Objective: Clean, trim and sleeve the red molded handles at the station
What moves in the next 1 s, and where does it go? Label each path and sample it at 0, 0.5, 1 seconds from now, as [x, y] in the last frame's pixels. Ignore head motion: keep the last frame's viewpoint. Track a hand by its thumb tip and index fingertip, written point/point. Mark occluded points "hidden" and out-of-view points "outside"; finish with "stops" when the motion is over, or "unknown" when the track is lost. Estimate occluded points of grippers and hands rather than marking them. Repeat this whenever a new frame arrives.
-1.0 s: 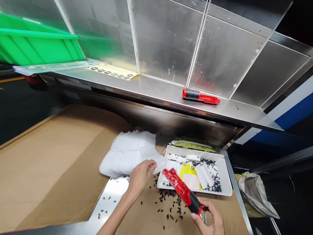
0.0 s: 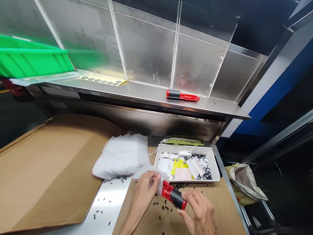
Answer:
red and black molded handle: [169, 192] [174, 184] [168, 198]
white foam sleeve: [151, 176] [165, 179] [159, 194]
left hand: [160, 174]/[159, 182] [176, 190]/[176, 194] [162, 191]/[168, 183]
right hand: [185, 203]/[183, 196] [185, 198]/[185, 190] [179, 208]/[180, 197]

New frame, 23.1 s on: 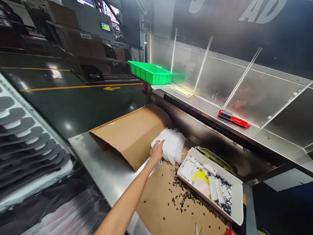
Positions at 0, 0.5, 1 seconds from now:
bundle of white foam sleeves: [170, 144] [167, 141] [167, 138]
left hand: [167, 145]/[165, 141] [163, 131]/[161, 131] [158, 134]/[155, 127]

